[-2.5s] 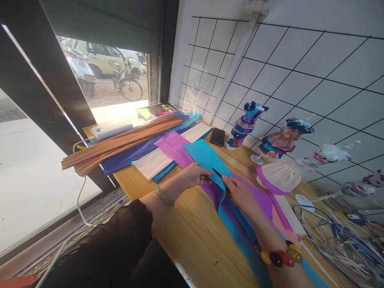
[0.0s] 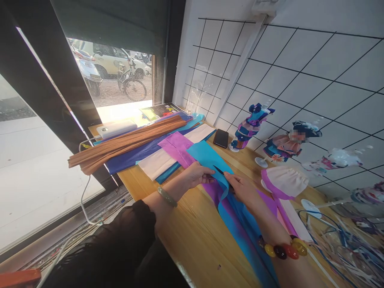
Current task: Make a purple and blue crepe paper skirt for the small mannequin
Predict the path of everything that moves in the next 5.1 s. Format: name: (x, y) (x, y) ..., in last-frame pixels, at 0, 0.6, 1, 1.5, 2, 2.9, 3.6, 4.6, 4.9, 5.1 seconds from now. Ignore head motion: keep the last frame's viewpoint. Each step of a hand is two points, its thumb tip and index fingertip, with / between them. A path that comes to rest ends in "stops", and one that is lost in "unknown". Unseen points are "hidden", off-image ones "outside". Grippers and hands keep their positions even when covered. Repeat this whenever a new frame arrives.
wide blue crepe paper sheet: (236, 205) (236, 204) (236, 204) (237, 202) (234, 200) (234, 199) stops
black and yellow scissors: (223, 173) (222, 173) (223, 173) (222, 171) (219, 169) (219, 169) (220, 169) (218, 164) stops
left hand: (219, 173)/(217, 170) (219, 174)/(217, 170) (217, 171)/(215, 169) (217, 170)/(217, 167) (217, 170)/(216, 168) (218, 171)/(215, 169) (213, 163)/(210, 163) stops
right hand: (223, 172)/(234, 185) (223, 172)/(233, 185) (224, 173)/(234, 185) (224, 171)/(231, 184) (220, 169)/(229, 181) (221, 169)/(222, 180) (221, 168)/(227, 181) (219, 164)/(223, 177) stops

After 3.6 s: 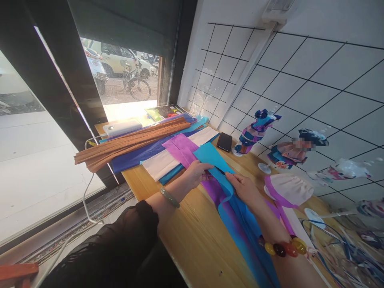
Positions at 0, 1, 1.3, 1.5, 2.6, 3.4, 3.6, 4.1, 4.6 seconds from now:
black and yellow scissors: (224, 173) (223, 168) (223, 169) (223, 169) (224, 169) (217, 164) stops
right hand: (225, 173)/(231, 186) (224, 169)/(227, 182) (224, 170)/(225, 181) (224, 170)/(227, 182) (226, 170)/(227, 184) (219, 163)/(223, 177) (218, 164)/(221, 176) (218, 164)/(217, 176) (218, 165)/(224, 178)

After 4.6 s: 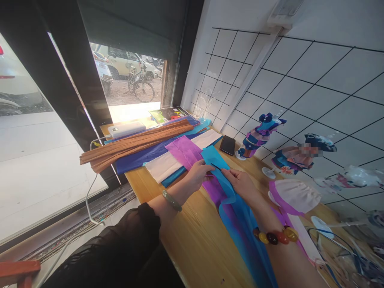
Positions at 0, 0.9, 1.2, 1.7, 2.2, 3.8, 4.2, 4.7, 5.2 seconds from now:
wide blue crepe paper sheet: (239, 205) (239, 203) (238, 201) (237, 199) (237, 199) (237, 198) (240, 202) (238, 197) (236, 195)
black and yellow scissors: (220, 169) (220, 166) (218, 165) (218, 164) (217, 165) hidden (222, 167) (217, 164) (213, 160)
left hand: (217, 169)/(215, 166) (214, 165)/(214, 162) (214, 166)/(214, 162) (213, 164)/(212, 161) (213, 164)/(212, 162) (210, 162)/(209, 158) (209, 161)/(209, 158) (211, 162)/(210, 154) (211, 161)/(208, 151)
right hand: (221, 169)/(227, 182) (221, 165)/(225, 179) (219, 164)/(221, 178) stops

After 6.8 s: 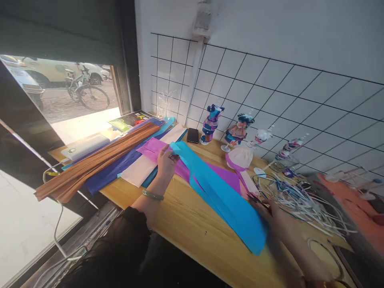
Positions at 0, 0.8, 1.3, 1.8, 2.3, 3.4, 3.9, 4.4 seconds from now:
wide blue crepe paper sheet: (221, 194) (215, 189) (224, 199) (221, 196) (221, 193) (216, 184) (231, 180) (208, 179)
narrow blue crepe paper strip: (199, 188) (203, 198) (243, 208) (235, 196) hidden (193, 168) stops
left hand: (174, 151)/(170, 144) (177, 150)/(177, 142) (184, 153)/(183, 143) (175, 149)/(173, 140) unknown

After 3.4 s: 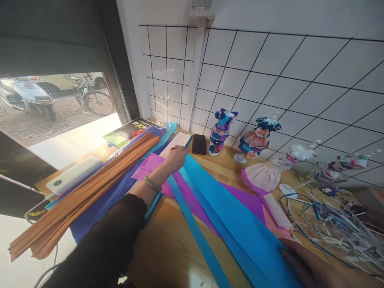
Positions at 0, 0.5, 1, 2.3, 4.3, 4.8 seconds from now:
wide blue crepe paper sheet: (231, 212) (254, 215) (223, 213) (222, 196) (199, 175) (199, 175)
left hand: (186, 160)/(191, 153) (196, 160)/(204, 161) (175, 184)/(177, 189) (193, 183)/(194, 187) unknown

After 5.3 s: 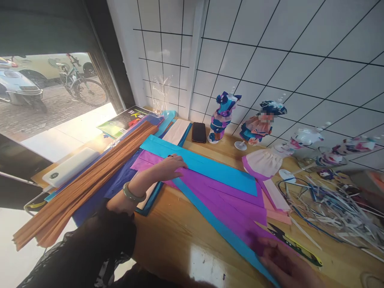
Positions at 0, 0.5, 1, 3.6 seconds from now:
narrow blue crepe paper strip: (216, 224) (215, 217) (216, 218) (245, 215)
purple crepe paper piece: (222, 206) (221, 200) (220, 201) (238, 194)
left hand: (184, 175)/(188, 171) (186, 173)/(185, 173) (187, 167)/(186, 170) (199, 190)/(199, 191)
right hand: (260, 257)/(253, 244) (269, 234)/(266, 231) (271, 236)/(267, 239) (324, 252)/(316, 243)

